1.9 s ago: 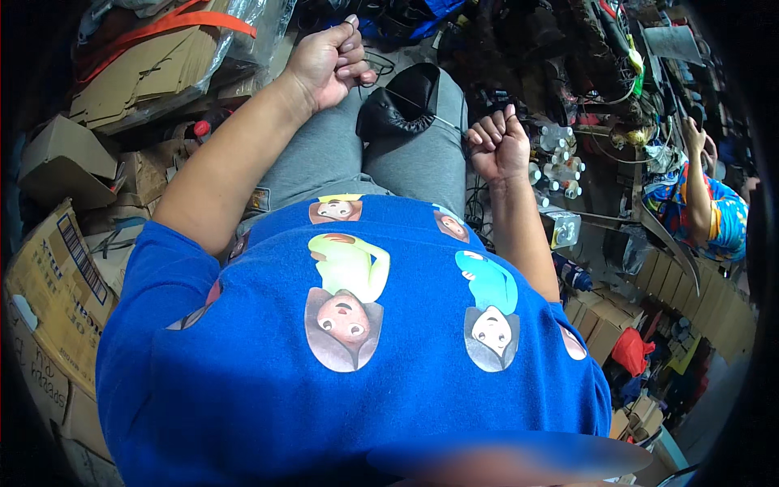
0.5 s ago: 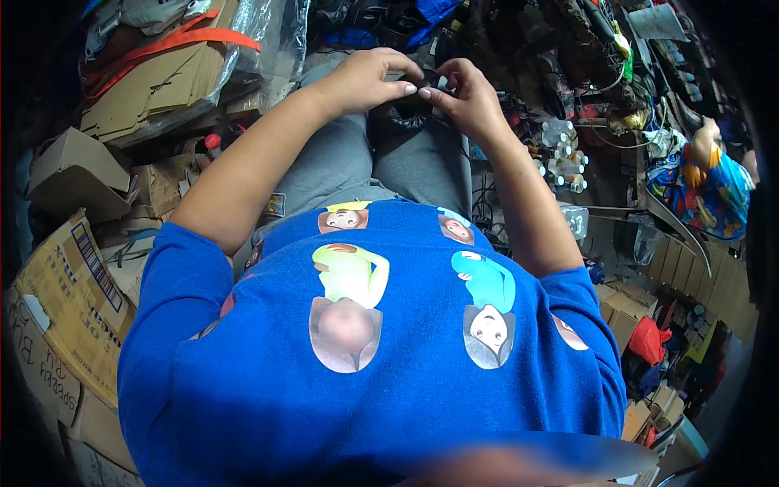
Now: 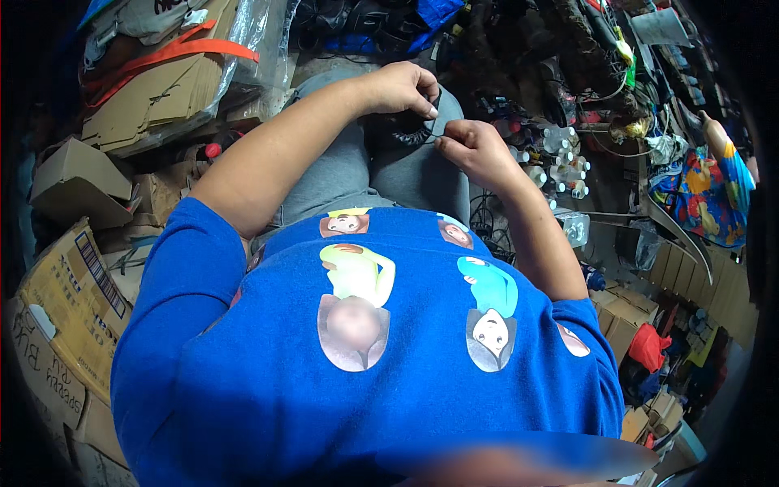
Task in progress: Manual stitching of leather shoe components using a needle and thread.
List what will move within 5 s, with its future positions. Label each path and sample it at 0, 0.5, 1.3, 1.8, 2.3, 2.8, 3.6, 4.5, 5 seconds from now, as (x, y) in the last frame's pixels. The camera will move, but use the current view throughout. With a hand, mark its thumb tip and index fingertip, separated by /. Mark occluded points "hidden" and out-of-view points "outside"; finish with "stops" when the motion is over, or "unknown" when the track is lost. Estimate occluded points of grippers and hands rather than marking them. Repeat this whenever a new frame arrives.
silver sewing needle: (436, 135) (439, 121) (430, 121) (430, 121) (435, 122) (420, 116) stops
left hand: (434, 117)/(428, 107) (418, 111)/(427, 106) (415, 111)/(431, 106) (420, 117)/(434, 108) (420, 116)/(435, 106) (374, 103)/(398, 96) (386, 112)/(404, 108) (393, 114)/(409, 112) (389, 117)/(407, 113)
right hand: (441, 145)/(452, 153) (463, 141)/(453, 127) (455, 137)/(440, 121) (449, 130)/(436, 122) (451, 127)/(440, 121) (443, 140)/(432, 123) (454, 130)/(434, 119) (454, 135)/(433, 121) (442, 138)/(431, 120)

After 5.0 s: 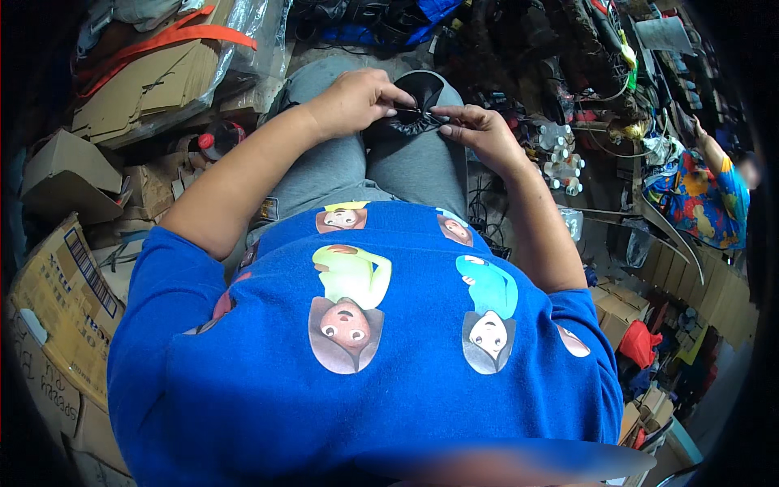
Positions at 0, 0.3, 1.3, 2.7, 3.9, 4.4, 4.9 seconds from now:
black leather shoe upper: (410, 111) (412, 110) (404, 104) (393, 110) (398, 111) (396, 114) (398, 118)
silver sewing needle: (413, 111) (433, 114) hidden hidden (446, 107) (435, 119) hidden
left hand: (388, 109)/(407, 107) (405, 112)/(412, 104) (408, 108)/(408, 103) unknown
right hand: (442, 132)/(431, 114) (434, 124)/(429, 110) (484, 99)/(491, 97) (588, 208)/(592, 205) (452, 113)/(446, 103) (439, 130)/(434, 115) (446, 118)/(436, 117)

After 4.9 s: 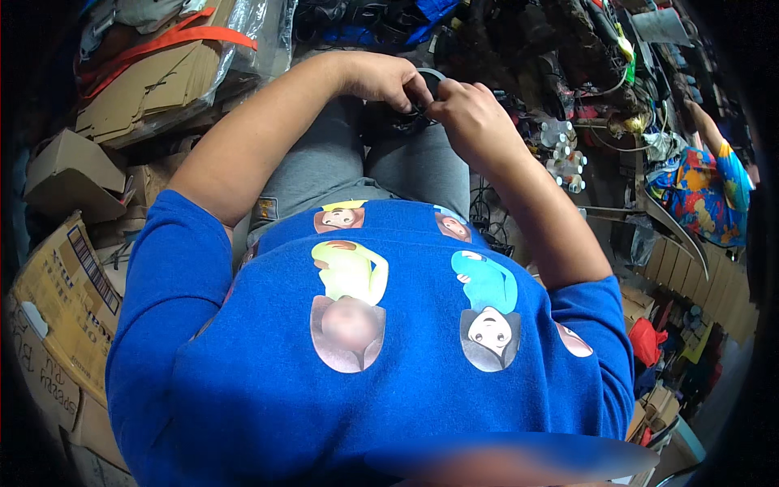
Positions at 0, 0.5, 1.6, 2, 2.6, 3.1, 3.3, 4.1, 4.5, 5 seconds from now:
black leather shoe upper: (399, 118) (404, 112) (401, 111) (418, 114) (402, 121) stops
silver sewing needle: hidden hidden hidden hidden (430, 125) (446, 122) (432, 126) (426, 124) (427, 124) (422, 120)
black stitching thread: hidden (437, 120) (451, 120) (451, 139) (447, 144) (442, 149) (439, 146) (438, 146) (438, 146) hidden
left hand: (408, 113)/(430, 109) (411, 98)/(417, 81) (277, 45)/(287, 14) (399, 144)/(402, 128) (428, 118)/(425, 101) (421, 116)/(428, 110) (413, 117)/(431, 111) (414, 116)/(430, 111) (424, 116)/(434, 111) (422, 118)/(431, 114)
right hand: (446, 116)/(437, 114) (439, 110)/(437, 111) (506, 149)/(513, 121) (431, 112)/(446, 111) (430, 139)/(445, 148) (463, 143)/(463, 147) (456, 148)/(443, 132) (450, 140)/(436, 125) (447, 132)/(436, 126) (437, 132)/(432, 124)

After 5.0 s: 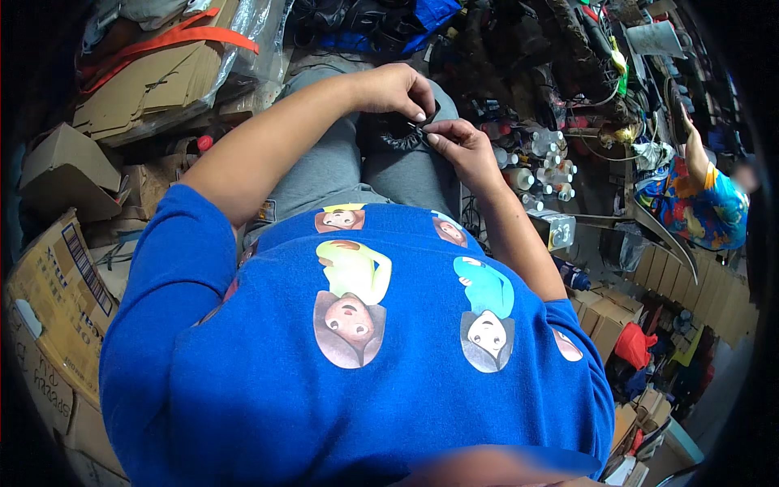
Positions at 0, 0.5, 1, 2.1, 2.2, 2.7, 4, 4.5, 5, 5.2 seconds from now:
black leather shoe upper: (393, 128) (401, 125) (402, 125) (406, 125) (408, 125) (406, 125) (404, 126) (404, 125) (411, 124) (414, 122)
silver sewing needle: hidden (390, 122) (385, 123) (401, 124) (407, 125) (408, 128) (410, 128) (411, 127) (412, 130) (423, 134)
left hand: (417, 125)/(426, 121) (370, 120)/(382, 115) (368, 123)/(383, 118) (378, 125)/(385, 118) (387, 124)/(401, 120) (386, 123)/(401, 122) (370, 121)/(404, 126) (371, 122)/(403, 125) (396, 131)/(408, 122) (403, 132)/(407, 123)
right hand: (431, 139)/(427, 131) (433, 159)/(422, 138) (442, 159)/(426, 139) (438, 156)/(425, 135) (446, 153)/(428, 133) (450, 141)/(427, 129) (442, 147)/(428, 129) (441, 147)/(428, 130) (434, 145)/(425, 129) (429, 137)/(423, 128)

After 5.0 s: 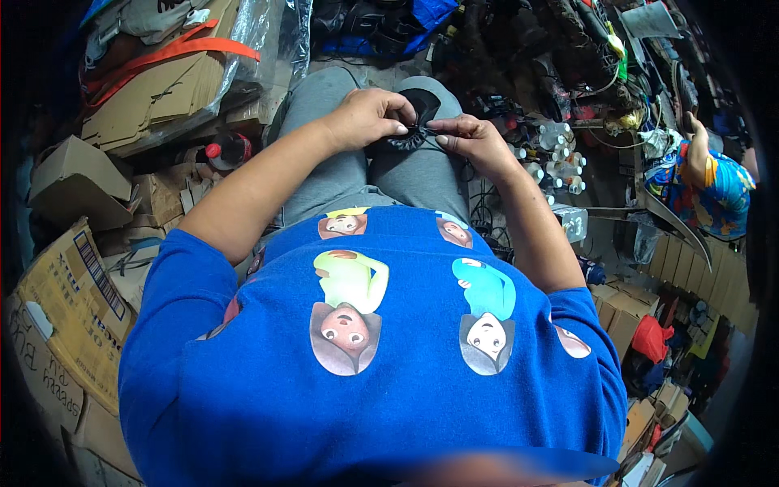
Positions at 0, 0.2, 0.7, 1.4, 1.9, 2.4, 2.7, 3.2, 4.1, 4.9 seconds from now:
black leather shoe upper: (414, 123) (416, 121) (409, 118) (414, 119) (401, 117) (393, 118) (393, 118) (393, 118) (396, 117) (400, 126)
silver sewing needle: (415, 129) (426, 132) (444, 125) (473, 117) hidden hidden hidden hidden hidden (434, 129)
black stitching thread: hidden hidden (432, 138) (445, 128) (441, 124) (433, 117) (423, 133) (442, 132) (442, 125) hidden
left hand: (400, 130)/(411, 121) (407, 131)/(410, 123) (387, 127)/(387, 123) (403, 125)/(406, 123) (379, 126)/(391, 121) (330, 55)/(342, 61) (306, 131)/(306, 121) (123, 96)/(121, 79) (399, 108)/(408, 84) (412, 122)/(425, 118)
right hand: (438, 143)/(428, 127) (432, 135)/(426, 126) (442, 136)/(446, 133) (488, 120)/(491, 118) (443, 133)/(434, 126) (500, 64)/(481, 66) (467, 156)/(463, 139) (595, 214)/(590, 200) (470, 122)/(456, 101) (439, 138)/(436, 128)

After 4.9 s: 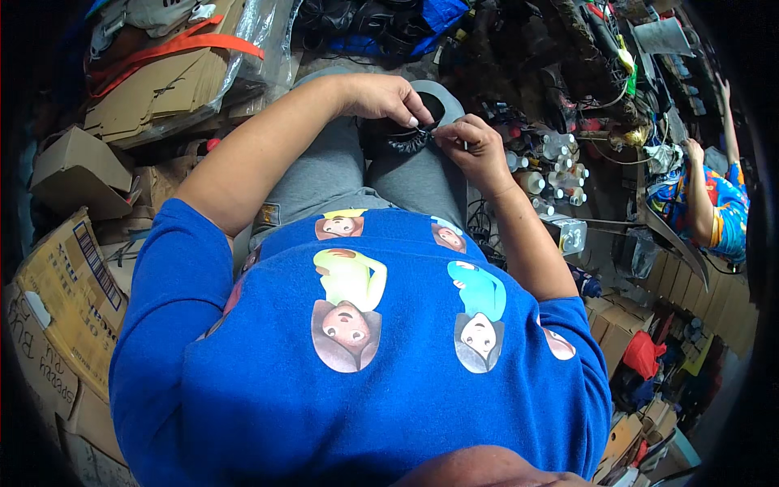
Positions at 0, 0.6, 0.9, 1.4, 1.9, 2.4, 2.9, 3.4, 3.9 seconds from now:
left hand: (414, 128)/(428, 124) (407, 128)/(426, 127) (409, 110)/(413, 93) (364, 61)/(370, 71) (307, 67)/(314, 60) (355, 147)/(362, 122) (351, 142)/(355, 124) (343, 141)/(349, 123) (278, 226)/(339, 120)
right hand: (440, 145)/(438, 134) (439, 134)/(434, 134) (443, 133)/(438, 130) (510, 101)/(488, 101) (495, 152)/(488, 148) (666, 392)/(681, 413) (720, 390)/(688, 449) unknown

